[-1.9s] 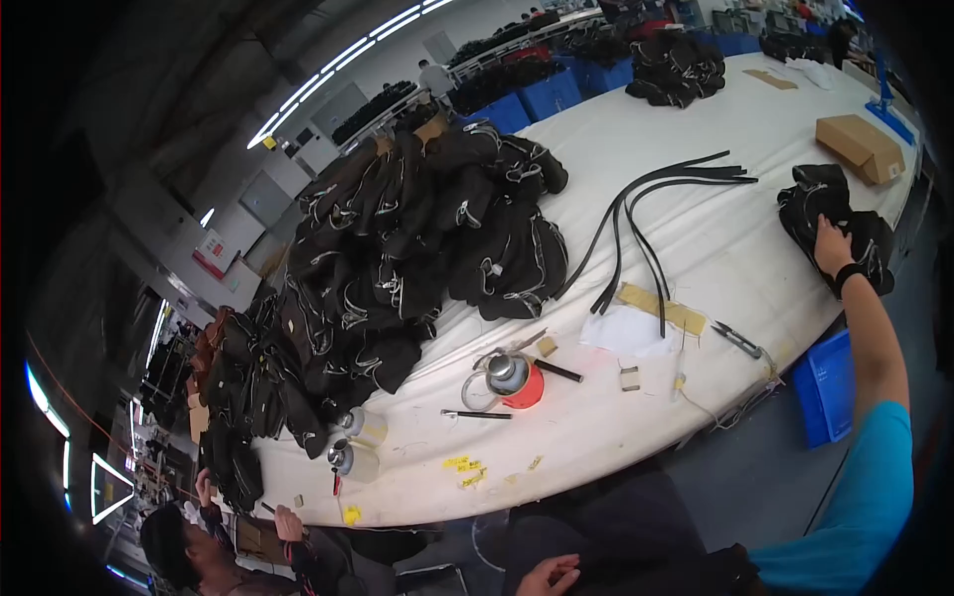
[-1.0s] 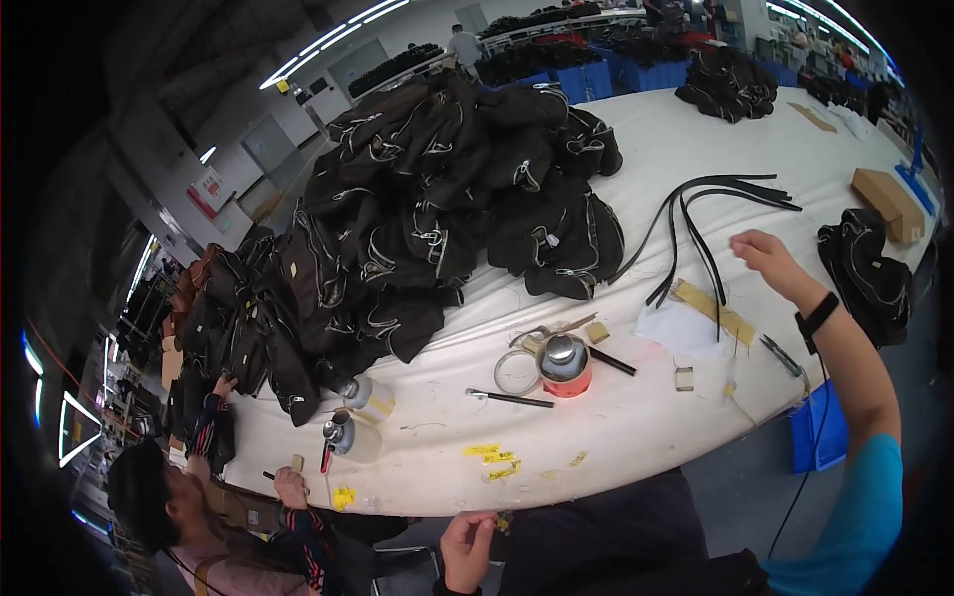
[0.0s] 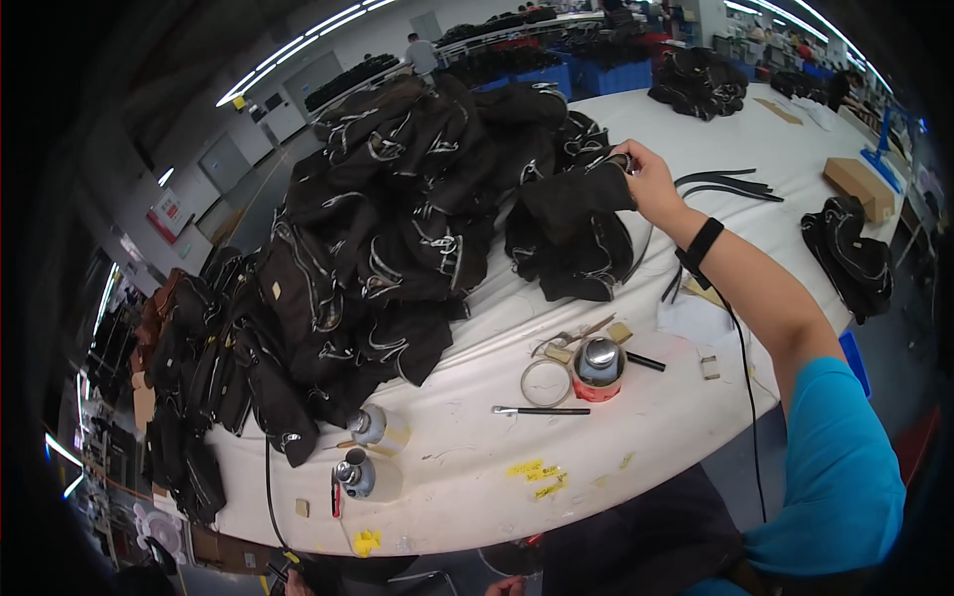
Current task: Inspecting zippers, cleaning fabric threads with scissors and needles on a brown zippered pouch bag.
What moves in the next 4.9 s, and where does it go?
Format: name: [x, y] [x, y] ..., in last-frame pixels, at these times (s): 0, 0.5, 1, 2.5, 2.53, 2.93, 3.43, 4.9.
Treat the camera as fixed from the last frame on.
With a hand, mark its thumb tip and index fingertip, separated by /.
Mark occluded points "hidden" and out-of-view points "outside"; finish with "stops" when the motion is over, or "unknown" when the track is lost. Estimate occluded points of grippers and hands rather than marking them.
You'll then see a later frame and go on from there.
brown zippered pouch with plaid lining: [575, 200] [904, 401] outside outside outside outside outside outside
left hand: [519, 584]/[521, 580] [555, 584]/[560, 577] outside/[679, 584] outside outside outside outside outside

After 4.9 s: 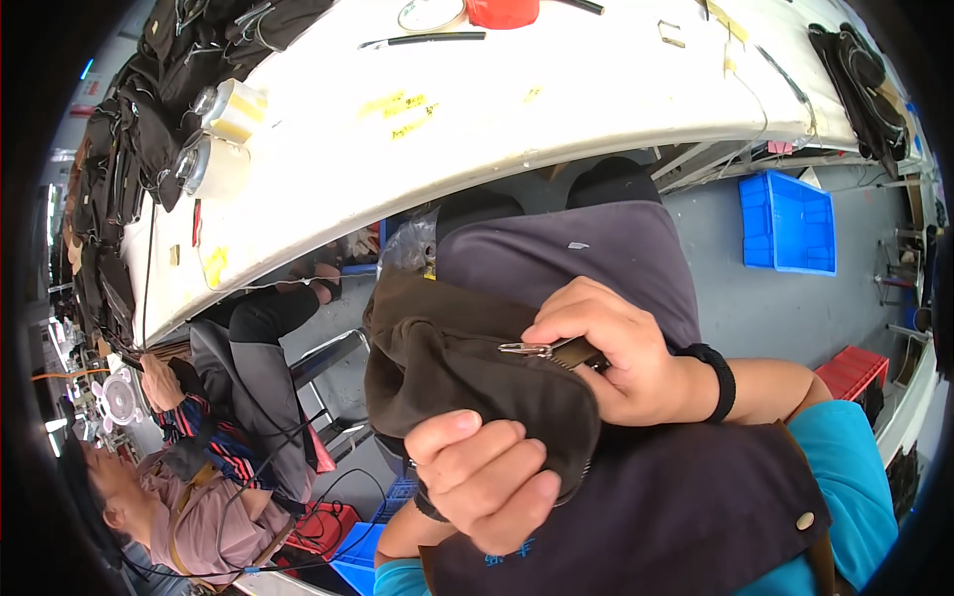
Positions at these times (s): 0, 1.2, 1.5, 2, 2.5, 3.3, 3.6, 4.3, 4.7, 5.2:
brown zippered pouch with plaid lining: [477, 372] [537, 356] [535, 354] [535, 346] [528, 331] [532, 336] [536, 338] [514, 341] [510, 329] [501, 321]
left hand: [539, 477]/[544, 483] [471, 333]/[511, 360] [499, 387]/[448, 360] [524, 415]/[505, 387] [503, 386]/[502, 378] [494, 391]/[501, 392] [492, 391]/[492, 386] [314, 322]/[290, 325] [247, 267]/[237, 259] [537, 460]/[548, 448]
right hand: [565, 367]/[533, 336] [584, 404]/[563, 395] [552, 408]/[545, 403] [553, 393]/[542, 394] [543, 383]/[536, 387] [539, 394]/[532, 390] [539, 397]/[535, 392] [545, 388]/[541, 389] [533, 379]/[529, 381] [551, 363]/[542, 354]

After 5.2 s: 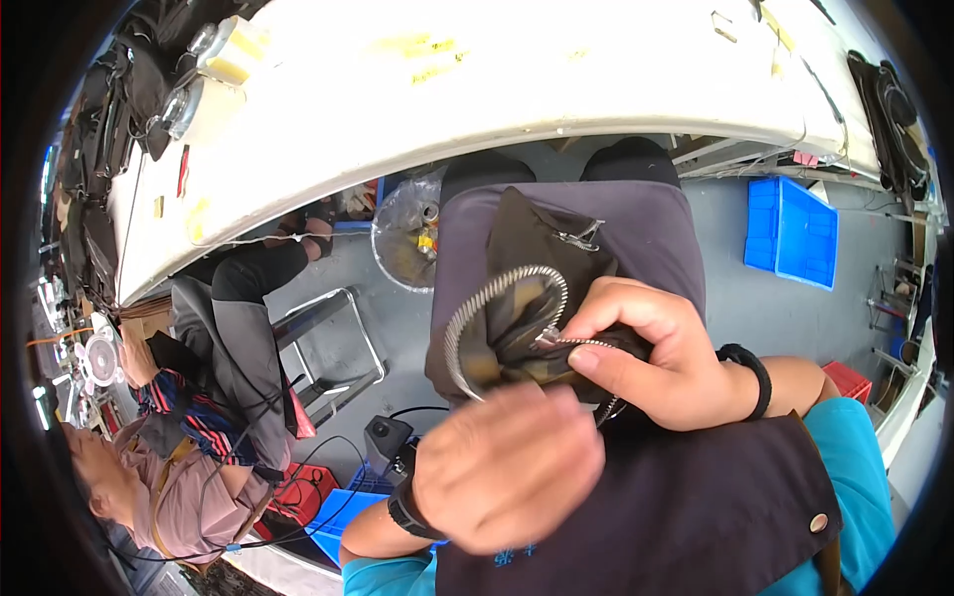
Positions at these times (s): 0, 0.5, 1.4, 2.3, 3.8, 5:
brown zippered pouch with plaid lining: [525, 305] [550, 327] [553, 303] [646, 279] [563, 335] [572, 336]
left hand: [554, 462]/[571, 453] [550, 404]/[498, 388] [617, 366]/[612, 287] [653, 294]/[661, 243] [660, 332]/[658, 295] [650, 318]/[659, 269]
right hand: [578, 357]/[569, 346] [609, 369]/[603, 289] [572, 423]/[529, 406] [514, 439]/[491, 413] [638, 348]/[645, 315] [637, 344]/[660, 332]

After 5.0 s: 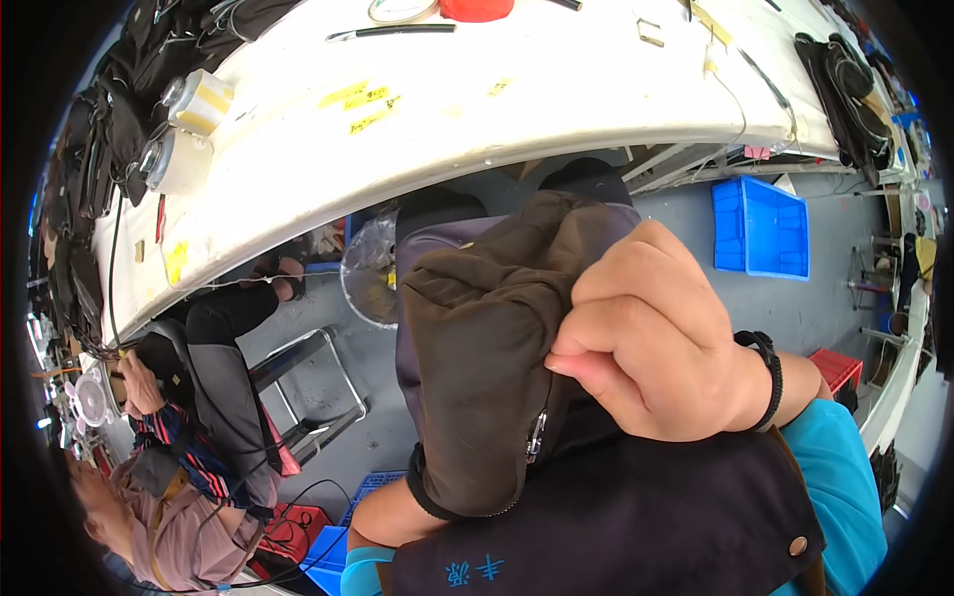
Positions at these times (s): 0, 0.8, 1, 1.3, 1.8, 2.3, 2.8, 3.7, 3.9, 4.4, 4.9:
brown zippered pouch with plaid lining: [489, 350] [484, 337] [483, 335] [482, 334] [483, 336] [520, 326] [553, 363] [557, 414] [573, 418] [559, 416] [554, 414]
left hand: [571, 328]/[573, 280] [549, 315]/[545, 236] [538, 310]/[537, 241] [559, 272]/[551, 213] [543, 279]/[533, 215] [555, 270]/[585, 192] [588, 312]/[612, 254] [563, 416]/[588, 372] [552, 447]/[578, 406] [581, 425]/[608, 385] [610, 398]/[631, 346]
right hand: [554, 353]/[567, 339] [571, 358]/[596, 345] [577, 367]/[599, 354] [583, 375]/[588, 351] [608, 350]/[607, 304] [675, 266]/[670, 226] [542, 327]/[522, 324] [548, 420]/[494, 372] [480, 419]/[511, 388] [438, 361]/[478, 356] [443, 340]/[479, 340]

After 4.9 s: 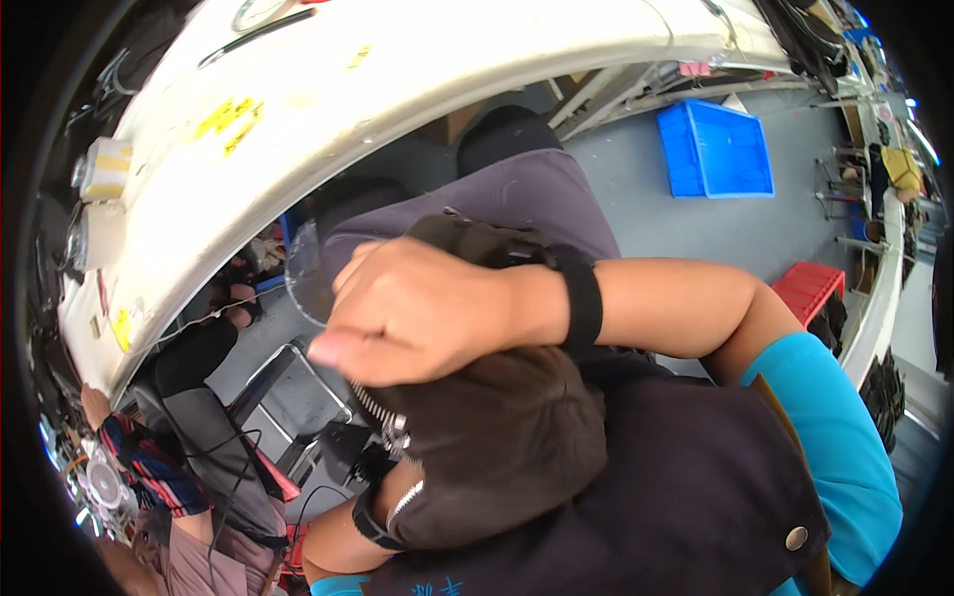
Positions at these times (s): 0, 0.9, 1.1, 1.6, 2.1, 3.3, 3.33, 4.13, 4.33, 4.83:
brown zippered pouch with plaid lining: [484, 410] [457, 317] [447, 303] [462, 245] [349, 214] [441, 277] [442, 277] [330, 280] [311, 292] [343, 260]
left hand: [553, 376]/[573, 310] [509, 284]/[553, 211] [487, 382]/[509, 295] [355, 333]/[328, 312] [375, 316]/[309, 297] [404, 312]/[386, 274] [403, 302]/[386, 265] [287, 282]/[219, 214] [234, 307]/[181, 238] [368, 384]/[239, 291]
right hand: [333, 356]/[387, 341] [521, 370]/[450, 288] [550, 307]/[517, 266] [606, 114]/[587, 63] [460, 238]/[423, 167] [557, 305]/[468, 202] [554, 332]/[469, 223] [438, 324]/[387, 289] [436, 416]/[373, 358] [450, 403]/[391, 336]

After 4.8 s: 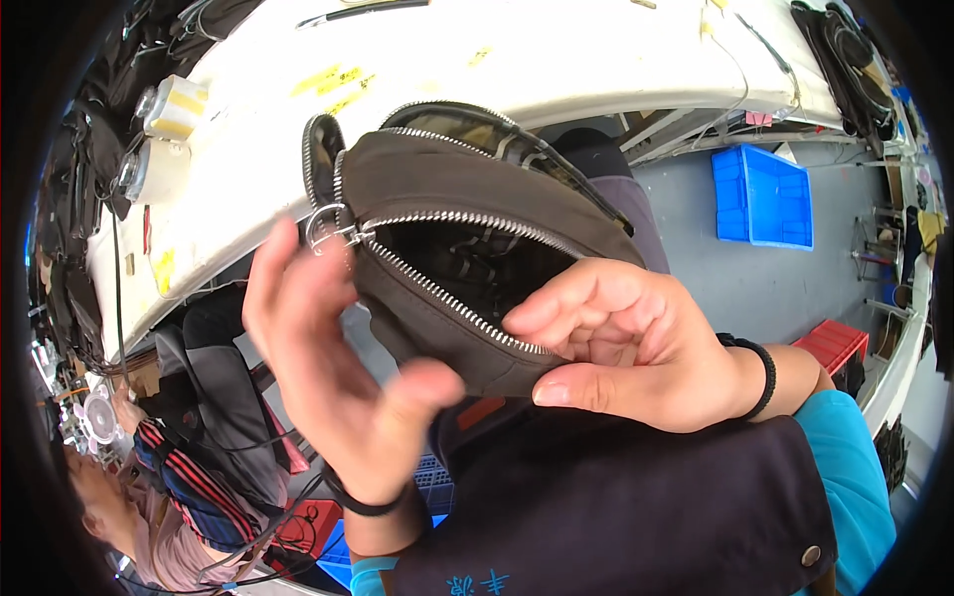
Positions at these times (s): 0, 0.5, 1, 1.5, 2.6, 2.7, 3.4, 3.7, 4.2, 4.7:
brown zippered pouch with plaid lining: [470, 246] [470, 246] [481, 221] [451, 247] [397, 275] [396, 278] [401, 290] [371, 282] [401, 291] [430, 285]
metal thread snips: [765, 45] [765, 45] [765, 45] [765, 45] [767, 37] [767, 36] [514, 302] [469, 298] [666, 43] [733, 12]
left hand: [475, 370]/[343, 257] [506, 377]/[480, 371] [400, 379]/[386, 385] [417, 359]/[432, 356] [366, 353]/[389, 341] [366, 352]/[389, 340] [395, 345]/[412, 334] [375, 328]/[399, 325] [396, 327]/[417, 320] [503, 384]/[505, 378]
right hand: [550, 396]/[510, 325] [560, 373]/[523, 305] [467, 372]/[421, 308] [492, 373]/[456, 323] [766, 38]/[768, 38] [769, 38]/[770, 38] [540, 334]/[552, 270] [508, 333]/[523, 278] [666, 58]/[666, 47] [640, 95]/[635, 33]

